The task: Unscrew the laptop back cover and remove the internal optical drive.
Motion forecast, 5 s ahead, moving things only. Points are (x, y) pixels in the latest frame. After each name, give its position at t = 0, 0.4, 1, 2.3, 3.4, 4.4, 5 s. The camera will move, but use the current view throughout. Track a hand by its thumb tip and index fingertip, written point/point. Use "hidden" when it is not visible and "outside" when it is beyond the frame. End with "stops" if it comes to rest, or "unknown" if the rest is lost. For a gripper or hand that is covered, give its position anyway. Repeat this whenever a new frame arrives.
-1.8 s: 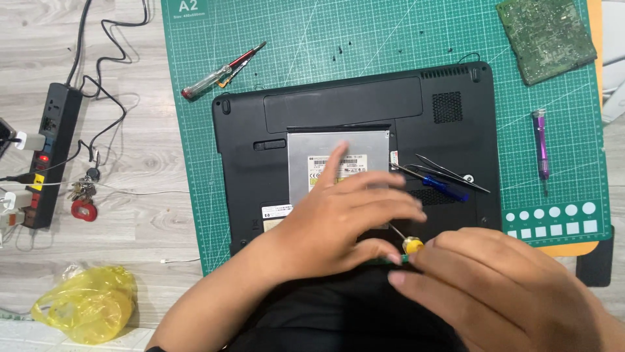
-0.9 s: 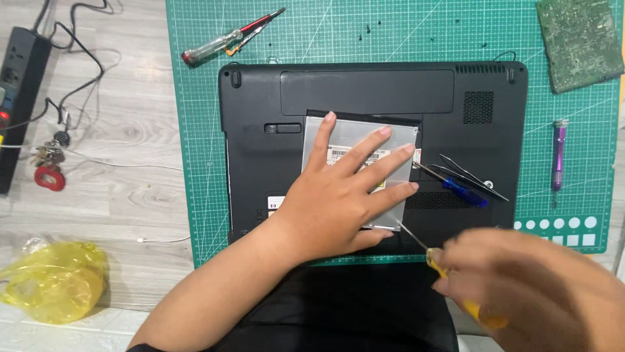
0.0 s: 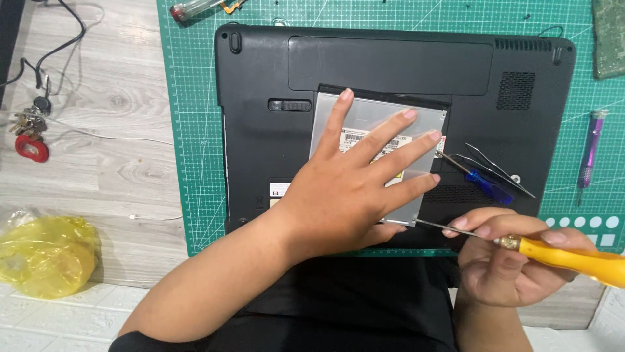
yellow-handled screwdriver: (532, 249) (514, 271) (508, 268) (506, 276) (477, 277) (484, 283) (535, 230)
right hand: (512, 256)/(551, 237) (487, 254)/(527, 256) (481, 255)/(525, 254) (478, 290)/(501, 249) (453, 326)/(484, 329) (478, 310)/(505, 312) (541, 240)/(557, 218)

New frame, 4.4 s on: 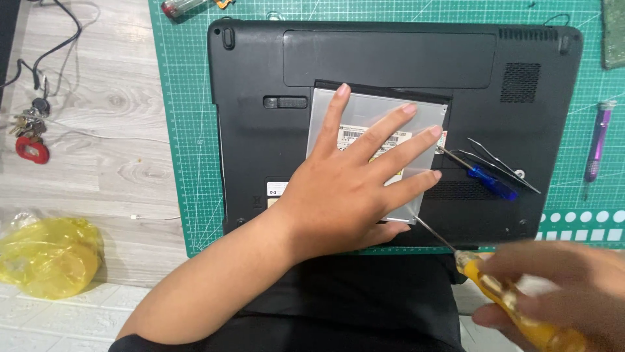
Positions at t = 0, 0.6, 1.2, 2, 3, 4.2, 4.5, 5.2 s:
yellow-handled screwdriver: (488, 283) (542, 229) (464, 178) (475, 186) (475, 186) (520, 196) (581, 275) (538, 289)
blue-handled screwdriver: (478, 173) (478, 173) (478, 173) (470, 232) (475, 224) (490, 155) stops
left hand: (400, 229)/(431, 174) (398, 226)/(430, 180) (412, 222)/(424, 157) (409, 220)/(429, 163) (407, 221)/(429, 162) (407, 222)/(429, 164) (406, 223)/(430, 163) (400, 226)/(428, 165)
right hand: (483, 310)/(510, 312) (549, 238)/(565, 216) (459, 195)/(480, 171) (498, 235)/(510, 227) (521, 226)/(506, 226) (508, 213)/(535, 193) (559, 273)/(620, 263) (497, 266)/(559, 278)

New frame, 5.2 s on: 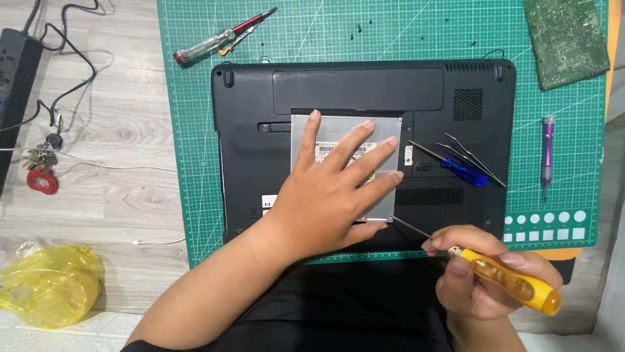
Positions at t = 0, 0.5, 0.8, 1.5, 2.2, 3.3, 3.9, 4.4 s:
silver optical drive: (345, 166) (344, 166) (343, 165) (344, 164) (346, 164) (348, 164) (356, 178) (367, 191)
yellow-handled screwdriver: (480, 265) (456, 268) (469, 266) (474, 267) (482, 276) (387, 233) (364, 174) (263, 117)
left hand: (377, 229)/(396, 173) (382, 229)/(394, 173) (382, 228)/(393, 172) (385, 230)/(393, 174) (381, 227)/(394, 173) (385, 206)/(403, 150) (370, 244)/(395, 202) (372, 259)/(402, 210)
right hand: (458, 257)/(506, 261) (429, 264)/(459, 264) (446, 268)/(474, 263) (453, 269)/(500, 264) (434, 260)/(447, 253) (406, 223)/(390, 205) (394, 174)/(365, 154) (292, 115)/(275, 100)

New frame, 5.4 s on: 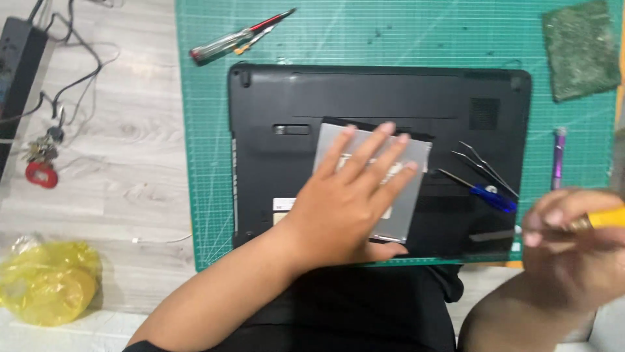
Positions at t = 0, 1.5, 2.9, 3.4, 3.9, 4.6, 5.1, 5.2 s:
silver optical drive: (369, 181) (369, 220) (381, 270) (387, 242) (432, 230) (395, 209) (381, 222) (379, 215)
yellow-handled screwdriver: (591, 223) (585, 225) (457, 277) (488, 232) (518, 189) (433, 160) (550, 258) (550, 246)
left hand: (403, 249)/(413, 164) (387, 284)/(438, 195) (376, 259)/(378, 238) (354, 218)/(343, 190) (367, 297)/(355, 232) (403, 262)/(432, 240) (404, 258)/(427, 230) (400, 259)/(424, 226)
right hand: (617, 240)/(561, 216) (537, 220)/(593, 192) (419, 275)/(424, 249) (453, 242)/(457, 188) (481, 198)/(481, 154) (424, 175)/(417, 147) (539, 257)/(549, 238) (553, 256)/(557, 236)

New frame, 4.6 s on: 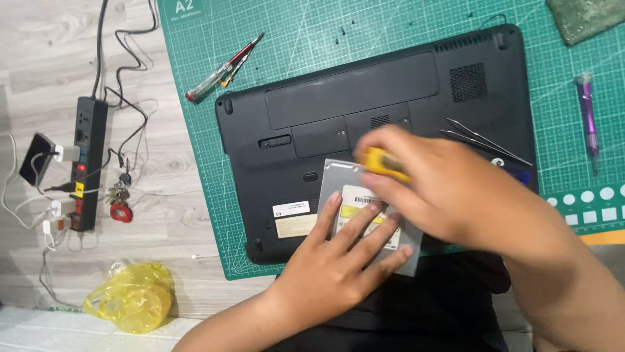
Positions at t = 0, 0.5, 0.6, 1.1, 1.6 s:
silver optical drive: (369, 217) (357, 232) (354, 225) stops
yellow-handled screwdriver: (388, 166) (570, 245) (560, 232) (460, 174) (461, 177)
left hand: (385, 268)/(407, 243) (383, 264)/(399, 233) (380, 265)/(396, 231) (376, 275)/(394, 239) (376, 278)/(394, 241)
right hand: (379, 182)/(374, 156) (559, 245)/(566, 222) (568, 242)/(566, 220) (481, 187)/(498, 139) (469, 183)/(464, 159)

